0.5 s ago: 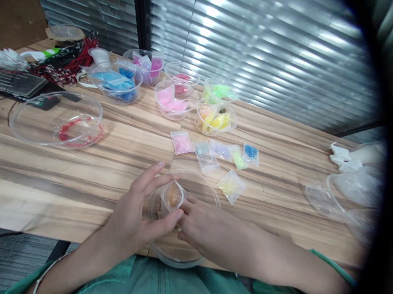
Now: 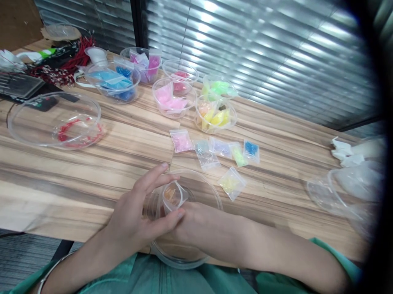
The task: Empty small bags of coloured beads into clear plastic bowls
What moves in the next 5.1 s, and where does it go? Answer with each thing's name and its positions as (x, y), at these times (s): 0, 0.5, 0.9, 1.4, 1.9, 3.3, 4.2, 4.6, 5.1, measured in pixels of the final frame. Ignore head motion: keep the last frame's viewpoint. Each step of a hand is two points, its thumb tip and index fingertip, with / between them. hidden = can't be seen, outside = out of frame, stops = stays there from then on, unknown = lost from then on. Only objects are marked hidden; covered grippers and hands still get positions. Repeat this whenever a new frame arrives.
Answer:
small clear zip bag of orange beads: (173, 196) (174, 197) (171, 196) (171, 200) (169, 200) (175, 202) (166, 191) (157, 177) (153, 175)
large clear plastic bowl with orange beads: (184, 221) (184, 221) (184, 221) (184, 221) (184, 221) (184, 221) (185, 198) (184, 197) (188, 194)
left hand: (177, 207)/(164, 164) (177, 208)/(168, 166) (179, 205)/(168, 161) (183, 210)/(176, 166) (183, 209)/(176, 166) (177, 221)/(178, 177) (170, 203)/(166, 167) (164, 186)/(160, 157) (161, 185)/(152, 154)
right hand: (173, 223)/(169, 240) (187, 232)/(182, 250) (206, 202)/(184, 196) (190, 196)/(178, 209) (185, 198)/(181, 213) (191, 214)/(184, 225) (196, 190)/(177, 182) (193, 185)/(181, 191) (174, 184)/(167, 192)

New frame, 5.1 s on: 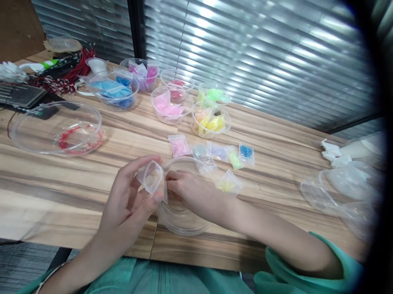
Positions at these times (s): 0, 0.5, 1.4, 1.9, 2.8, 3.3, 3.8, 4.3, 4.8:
small clear zip bag of orange beads: (153, 179) (156, 181) (174, 202) (173, 204) (199, 159) (220, 125) (202, 24) (213, 15) (182, 108)
large clear plastic bowl with orange beads: (186, 197) (238, 229) (238, 229) (238, 229) (238, 229) (238, 229) (238, 229) (238, 229) (238, 226)
left hand: (160, 188)/(152, 159) (164, 193)/(157, 163) (185, 215)/(182, 178) (184, 214)/(182, 178) (217, 182)/(209, 128) (245, 146)/(240, 88) (257, 12)/outside outside (197, 122)/(191, 82)

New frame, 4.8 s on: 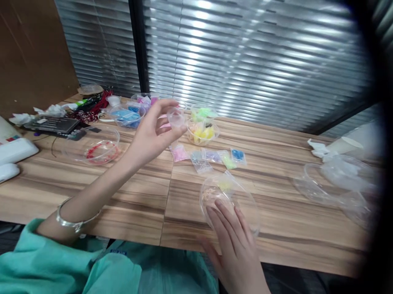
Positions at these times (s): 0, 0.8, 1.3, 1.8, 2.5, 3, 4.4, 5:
small clear zip bag of orange beads: (177, 122) (160, 178) (159, 180) (159, 180) (168, 188) (165, 189) (163, 179) (164, 181)
large clear plastic bowl with orange beads: (228, 204) (179, 200) stops
left hand: (187, 129)/(181, 107) (163, 187)/(162, 164) (165, 189)/(161, 167) (164, 191)/(160, 168) (171, 199)/(171, 171) (174, 196)/(176, 168) (163, 189)/(161, 163) (163, 192)/(160, 163)
right hand: (205, 233)/(204, 215) (175, 202)/(170, 193) (172, 204)/(165, 206) (170, 205)/(166, 211) (183, 175)/(175, 183) (174, 184)/(169, 192) (173, 210)/(170, 217) (182, 185)/(182, 191)

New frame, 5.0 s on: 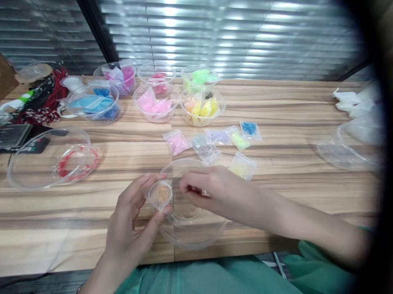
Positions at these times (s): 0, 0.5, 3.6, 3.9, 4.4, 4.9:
small clear zip bag of orange beads: (161, 194) (169, 201) (174, 205) (171, 205) (181, 215) (179, 213)
left hand: (164, 205)/(149, 174) (176, 214)/(165, 181) (178, 216)/(162, 175) (176, 217)/(158, 175) (186, 224)/(174, 180) (185, 222)/(179, 180)
right hand: (186, 192)/(188, 200) (181, 212)/(171, 213) (192, 221)/(196, 234) (189, 193)/(190, 205) (192, 219)/(190, 232) (192, 224)/(178, 232)

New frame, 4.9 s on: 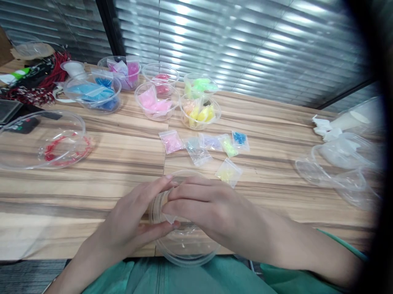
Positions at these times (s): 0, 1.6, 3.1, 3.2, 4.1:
left hand: (171, 216)/(171, 174) (170, 219)/(168, 177) (172, 215)/(176, 180) (173, 216)/(176, 180) (168, 212)/(171, 173)
right hand: (177, 215)/(164, 221) (193, 190)/(177, 191) (195, 219)/(189, 233) (188, 215)/(182, 224) (183, 199)/(179, 201)

